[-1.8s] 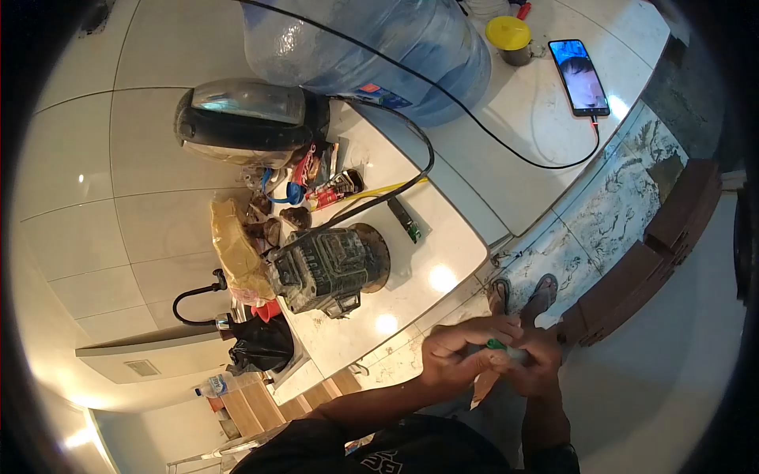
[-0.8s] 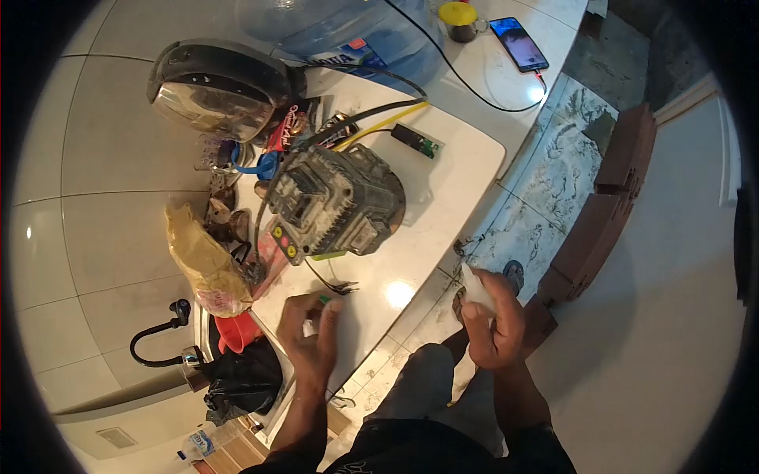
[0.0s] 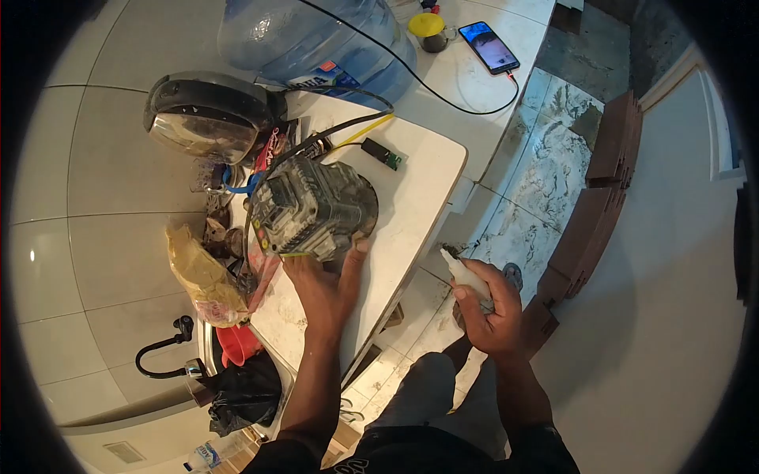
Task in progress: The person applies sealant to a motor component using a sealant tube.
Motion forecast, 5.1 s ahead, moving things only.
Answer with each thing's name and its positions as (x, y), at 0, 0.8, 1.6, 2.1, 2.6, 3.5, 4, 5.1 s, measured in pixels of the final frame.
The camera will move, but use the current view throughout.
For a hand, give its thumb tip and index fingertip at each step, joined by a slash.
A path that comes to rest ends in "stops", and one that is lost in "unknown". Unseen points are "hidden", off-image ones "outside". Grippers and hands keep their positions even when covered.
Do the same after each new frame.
white sealant squeeze bottle: (467, 277) (496, 269) (688, 204) (709, 215) (681, 233) (635, 268) (611, 254) (543, 286)
dusty motor housing: (311, 210) (306, 206) (477, 232) (563, 124) (498, 186) (435, 212) (411, 220) (410, 225)
left hand: (360, 247)/(331, 227) (363, 254)/(299, 208) (310, 261)/(501, 181) (336, 169)/(568, 132) (371, 207)/(551, 174) (345, 223)/(518, 194) (336, 232)/(503, 199) (357, 236)/(488, 193)
right hand: (457, 292)/(465, 264) (486, 283)/(491, 255) (686, 244)/(669, 173) (701, 245)/(701, 188) (653, 274)/(685, 186) (604, 295)/(638, 229) (587, 289)/(617, 232) (520, 310)/(541, 247)

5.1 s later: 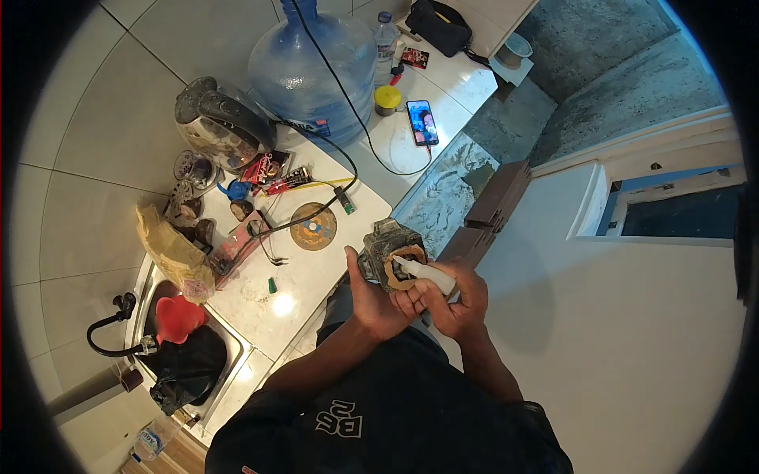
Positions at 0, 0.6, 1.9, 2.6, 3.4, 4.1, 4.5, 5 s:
white sealant squeeze bottle: (429, 275) (444, 271) (392, 284) (385, 277) (389, 290) (391, 230) (374, 215) (373, 211)
dusty motor housing: (391, 254) (385, 252) (363, 254) (355, 255) (349, 254) (280, 275) (248, 280) (282, 245)
left hand: (342, 249)/(412, 244) (334, 247)/(404, 244) (313, 255)/(383, 242) (306, 258)/(371, 241) (303, 258)/(366, 241) (236, 293)/(290, 257) (244, 318)/(237, 272) (310, 279)/(268, 237)
right hand: (422, 282)/(430, 265) (437, 275)/(446, 265) (384, 290)/(391, 272) (379, 284)/(384, 265) (385, 296)/(388, 281) (384, 238)/(387, 224) (369, 223)/(377, 209) (367, 227)/(380, 200)

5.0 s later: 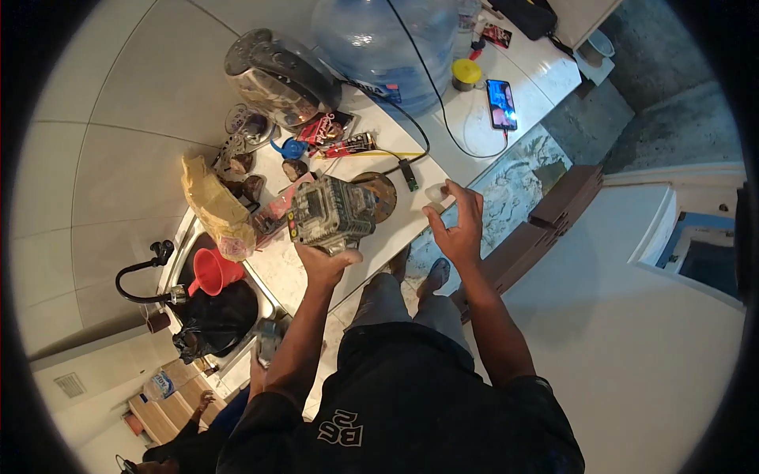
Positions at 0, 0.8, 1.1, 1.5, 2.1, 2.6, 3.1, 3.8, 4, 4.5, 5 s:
dusty motor housing: (332, 214) (345, 187) (343, 192) (327, 229) (342, 264) (366, 248) (370, 236) (379, 245) (428, 254) (485, 304) (486, 291)
round brown and gray disc: (376, 197) (376, 197) (383, 212) (392, 224) (438, 292) (421, 291) (426, 328) (472, 304) (523, 279) (548, 291) (546, 293)
left hand: (357, 258)/(319, 204) (363, 207)/(341, 190) (354, 214)/(332, 188) (294, 251)/(303, 213) (277, 302)/(313, 224) (294, 282)/(352, 211) (283, 272)/(367, 193) (296, 315)/(338, 198) (354, 359)/(382, 215) (446, 415)/(454, 238) (450, 411)/(450, 236)
right hand: (429, 208)/(449, 182) (393, 239)/(401, 215) (400, 251)/(406, 241) (409, 245)/(413, 243) (490, 288)/(471, 291) (471, 319)/(435, 278) (434, 357)/(435, 310) (472, 370)/(490, 283) (537, 356)/(556, 246) (537, 372)/(579, 242) (518, 376)/(578, 248)

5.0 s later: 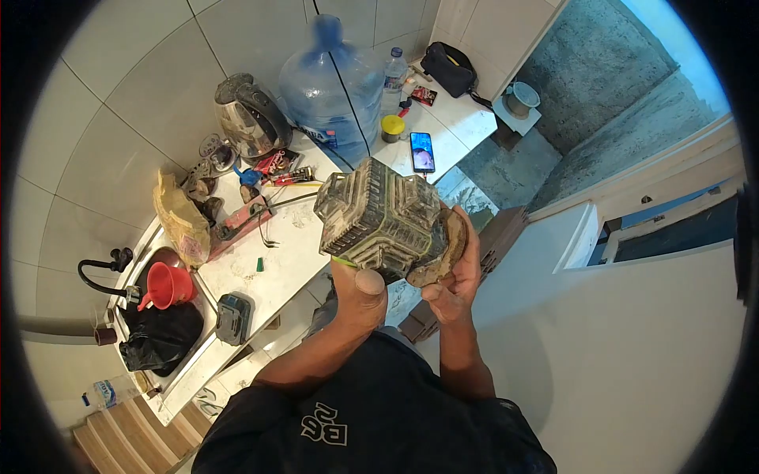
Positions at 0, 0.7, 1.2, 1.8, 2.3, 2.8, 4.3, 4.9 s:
dusty motor housing: (381, 220) (384, 220) (385, 220) (380, 219) (374, 217) (363, 282) (339, 235) (338, 230)
round brown and gray disc: (442, 249) hidden hidden (439, 239) (434, 230) (445, 271) (397, 238) (396, 228)
left hand: (358, 286)/(357, 198) (366, 285)/(366, 200) (370, 286)/(361, 200) (372, 274)/(364, 202) (370, 265)/(364, 202) (364, 337)/(342, 225) (325, 296)/(347, 226) (326, 273)/(343, 220)

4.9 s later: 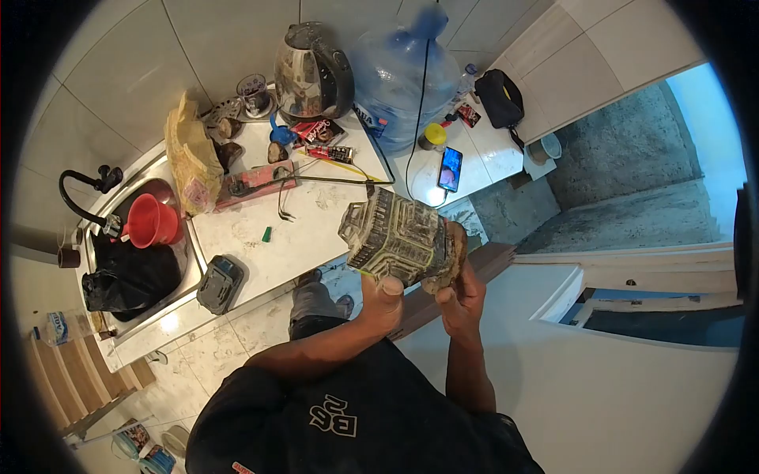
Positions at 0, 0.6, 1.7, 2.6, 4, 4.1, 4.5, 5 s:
dusty motor housing: (395, 239) (390, 234) (392, 240) (378, 244) (355, 246) (354, 246) (348, 243) (342, 243)
round brown and gray disc: (452, 256) (447, 253) (408, 251) (399, 252) (369, 252) (368, 251) (362, 248) (346, 247)
left hand: (386, 288)/(395, 227) (383, 285)/(388, 221) (337, 238)/(395, 226) (333, 244)/(387, 225) (317, 254)/(361, 236) (315, 254)/(359, 236) (313, 252)/(357, 233) (301, 249)/(353, 232)
right hand: (435, 294)/(452, 232) (433, 288)/(444, 231) (378, 275)/(431, 241) (378, 285)/(427, 244) (359, 300)/(371, 259) (358, 297)/(369, 257) (350, 294)/(359, 257) (405, 245)/(421, 222)

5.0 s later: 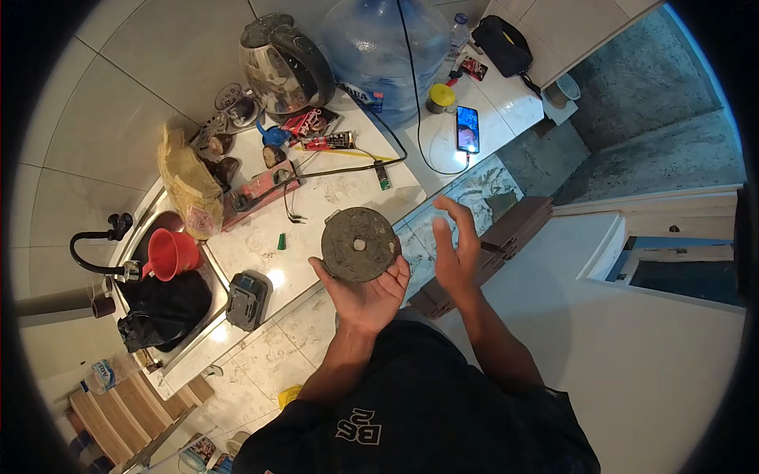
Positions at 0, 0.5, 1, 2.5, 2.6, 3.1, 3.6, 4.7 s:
white sealant squeeze bottle: (413, 196) (419, 206) (408, 240) (413, 247) (415, 249) (417, 247) (402, 207) hidden
dusty motor housing: (353, 241) (343, 240) (359, 230) (367, 233) (366, 233) (365, 233) (327, 241) (348, 239)
round brown and gray disc: (359, 244) (349, 242) (367, 231) (377, 235) (376, 235) (375, 235) (334, 244) (357, 244)
left hand: (311, 256)/(365, 226) (301, 258)/(355, 224) (315, 243)/(382, 215) (320, 247)/(381, 216) (319, 246)/(382, 216) (320, 245)/(382, 217) (282, 260)/(339, 224) (300, 243)/(353, 218)
right hand: (424, 229)/(438, 200) (406, 214)/(415, 194) (413, 255)/(415, 228) (414, 262)/(420, 242) (414, 263)/(420, 245) (418, 259)/(423, 241) (394, 216)/(404, 203) (373, 260)/(363, 231)

